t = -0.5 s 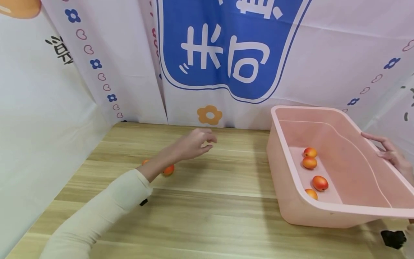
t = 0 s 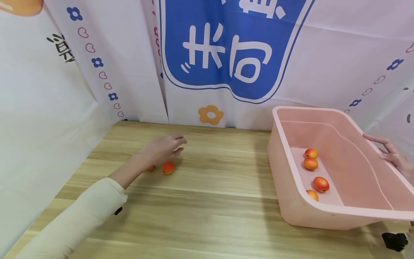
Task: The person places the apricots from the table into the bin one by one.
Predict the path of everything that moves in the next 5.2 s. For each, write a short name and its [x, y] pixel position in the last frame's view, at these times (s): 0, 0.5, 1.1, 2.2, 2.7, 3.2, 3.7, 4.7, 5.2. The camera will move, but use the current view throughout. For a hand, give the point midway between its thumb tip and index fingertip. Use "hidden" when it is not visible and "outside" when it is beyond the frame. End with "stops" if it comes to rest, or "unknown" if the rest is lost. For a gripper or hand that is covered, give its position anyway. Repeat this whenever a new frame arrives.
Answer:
orange-red apricot: [150, 168] [150, 168] [150, 164] [164, 150] [184, 142] [202, 133] [227, 130] [282, 128] [307, 123]
left hand: [179, 147] [157, 153] [151, 164] [161, 151] [180, 143] [199, 133] [224, 129] [280, 127] [308, 123]

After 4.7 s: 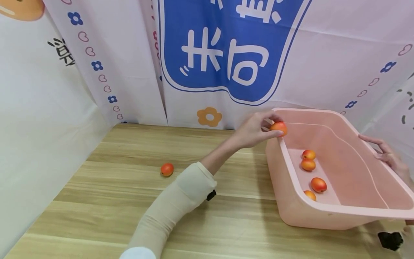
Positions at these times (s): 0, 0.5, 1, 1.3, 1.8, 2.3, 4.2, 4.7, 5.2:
orange-red apricot: [279, 129] [302, 124] [316, 129] [315, 128] [326, 132] [326, 134] hidden hidden hidden
left hand: [277, 128] [304, 124] [314, 129] [314, 127] [324, 131] [326, 133] [307, 144] [308, 137] [300, 123]

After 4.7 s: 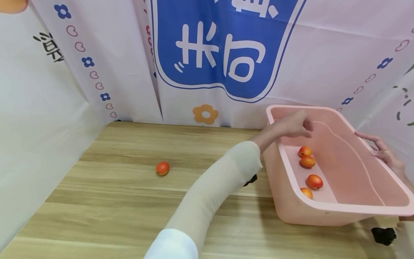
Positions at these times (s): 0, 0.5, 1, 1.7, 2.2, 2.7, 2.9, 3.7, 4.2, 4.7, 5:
orange-red apricot: [162, 168] [162, 168] [162, 168] [162, 168] [162, 168] [162, 168] [162, 168] [167, 166] [192, 155] [215, 147] [226, 139]
left hand: [305, 134] [298, 120] [267, 123] [216, 128] [184, 145] [167, 159] [166, 162] [169, 161] [193, 151] [213, 146] [223, 138]

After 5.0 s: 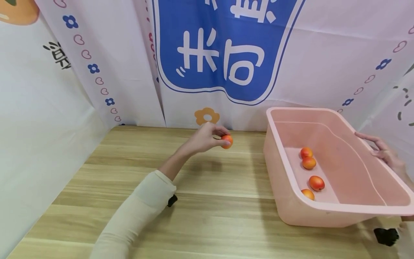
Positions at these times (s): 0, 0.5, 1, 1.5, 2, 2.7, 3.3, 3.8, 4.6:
orange-red apricot: [226, 141] [249, 132] [268, 124] [291, 123] [316, 128] [333, 140] [336, 145] [328, 152] [312, 157]
left hand: [224, 140] [246, 131] [265, 123] [289, 121] [314, 126] [332, 139] [336, 145] [328, 153] [312, 158]

